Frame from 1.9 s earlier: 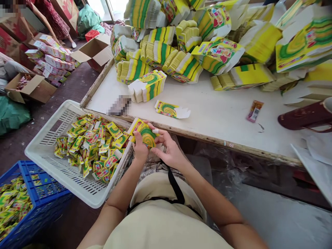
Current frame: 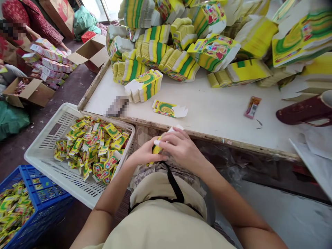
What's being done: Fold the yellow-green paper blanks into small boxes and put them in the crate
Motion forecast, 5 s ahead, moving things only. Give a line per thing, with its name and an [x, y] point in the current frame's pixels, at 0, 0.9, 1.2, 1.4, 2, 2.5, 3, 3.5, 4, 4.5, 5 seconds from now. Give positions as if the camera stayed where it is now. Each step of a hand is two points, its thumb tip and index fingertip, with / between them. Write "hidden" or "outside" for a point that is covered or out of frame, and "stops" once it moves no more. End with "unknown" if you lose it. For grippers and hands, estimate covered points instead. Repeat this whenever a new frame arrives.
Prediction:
yellow-green paper box: [160, 145] [165, 147] [165, 146] [158, 147] [160, 141] [162, 140] [118, 133] [100, 142] stops
yellow-green paper box: [168, 109] [168, 109] [168, 109] [168, 109] [168, 109] [168, 109] [168, 109] [166, 107] [164, 106] [148, 135] [150, 134]
left hand: [167, 158]/[166, 139] [165, 154]/[165, 139] [164, 153]/[164, 138] [163, 153]/[157, 134] [158, 149]/[156, 136] [160, 148]/[157, 135] [124, 143]/[114, 131] [139, 137]/[137, 129] [155, 145]/[154, 137] [138, 130]/[155, 123] [152, 135]/[156, 130]
right hand: [165, 146]/[158, 141] [164, 140]/[156, 132] [163, 142]/[157, 129] [157, 151]/[152, 133] [164, 147]/[158, 138] [165, 146]/[165, 140] [159, 123]/[161, 116] [170, 114]/[170, 108] [169, 112]/[174, 106] [155, 145]/[159, 135] [153, 148]/[155, 137]

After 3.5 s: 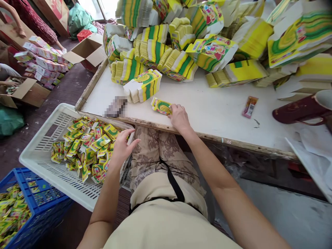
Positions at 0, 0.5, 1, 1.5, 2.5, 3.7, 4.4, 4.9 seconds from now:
yellow-green paper box: [165, 107] [163, 106] [148, 137] [150, 135] [161, 134] [157, 144] [158, 143] [154, 137]
left hand: [139, 138]/[136, 130] [155, 146]/[153, 137] [138, 132]/[155, 123] [152, 136]/[156, 130] [165, 146]/[156, 128] [161, 150]/[156, 134] [160, 151]/[160, 131] [149, 137]/[146, 134]
right hand: [169, 114]/[168, 108] [168, 113]/[173, 106] [155, 146]/[159, 136] [153, 149]/[155, 137] [173, 136]/[175, 116] [160, 150]/[154, 136] [159, 151]/[153, 147] [160, 142]/[160, 133]

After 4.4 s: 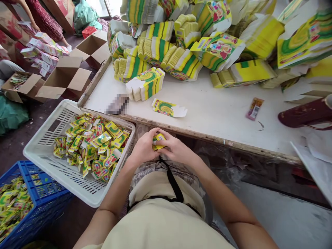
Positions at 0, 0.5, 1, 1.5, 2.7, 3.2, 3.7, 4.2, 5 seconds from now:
yellow-green paper box: [159, 141] [155, 134] [155, 136] [95, 129] hidden hidden hidden hidden hidden
yellow-green paper box: [168, 108] [168, 108] [168, 108] [167, 106] [135, 133] [151, 136] [153, 139] [160, 148] [155, 140]
left hand: [160, 149]/[161, 130] [149, 135]/[147, 132] [150, 134]/[150, 133] [96, 135]/[88, 135] [128, 125]/[135, 125] [146, 137]/[146, 130] [160, 150]/[157, 132] [164, 156]/[161, 144] [156, 148]/[152, 134]
right hand: [159, 149]/[153, 146] [160, 140]/[161, 131] [162, 144]/[162, 137] [165, 115]/[169, 108] [146, 149]/[150, 141] [162, 139]/[168, 142] [164, 139]/[165, 121] [161, 138]/[152, 132] [163, 147]/[160, 143]

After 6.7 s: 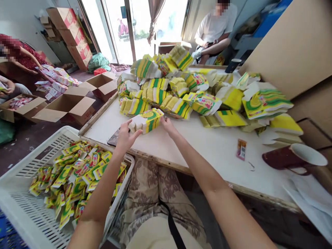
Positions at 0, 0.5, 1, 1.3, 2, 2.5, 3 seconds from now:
stack of yellow-green paper blanks: [147, 121] [156, 126] [170, 147] [172, 156] [176, 145] [175, 145] [178, 129]
left hand: [141, 130]/[133, 120] [152, 121]/[147, 121] [172, 145]/[167, 132] [171, 158]/[170, 145] [173, 158]/[178, 132] [184, 158]/[182, 132] [184, 136]/[175, 123]
right hand: [159, 116]/[161, 115] [163, 121]/[162, 121] [183, 148]/[181, 144] [183, 162]/[185, 151] [190, 157]/[194, 143] [190, 151]/[194, 138] [202, 153]/[201, 150]

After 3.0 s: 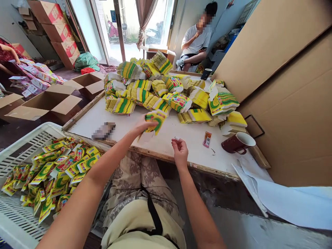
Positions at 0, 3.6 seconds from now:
stack of yellow-green paper blanks: [155, 122] [138, 163]
left hand: [160, 128]/[154, 118] [129, 142]/[143, 143]
right hand: [174, 141]/[175, 140] [161, 191]/[165, 196]

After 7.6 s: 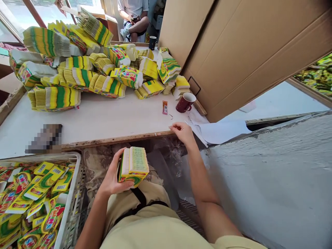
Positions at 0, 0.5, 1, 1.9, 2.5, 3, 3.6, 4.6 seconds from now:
stack of yellow-green paper blanks: [133, 166] [134, 166] [106, 117] [112, 121] [113, 102] [108, 112] [114, 124] [119, 123]
thin rubber band: [171, 131] [184, 123] [180, 124] stops
left hand: [133, 181]/[126, 149] [133, 178]/[127, 148] [116, 132]/[94, 99] [124, 125]/[120, 114] [116, 102]/[107, 94] [97, 111]/[90, 105] [119, 134]/[114, 111] [120, 134]/[113, 115]
right hand: [170, 128]/[170, 129] [185, 120]/[182, 119] [186, 119]/[185, 116] [112, 125]/[115, 108] [127, 119]/[133, 105] [112, 124]/[114, 104] [120, 134]/[112, 118] [132, 129]/[130, 131]

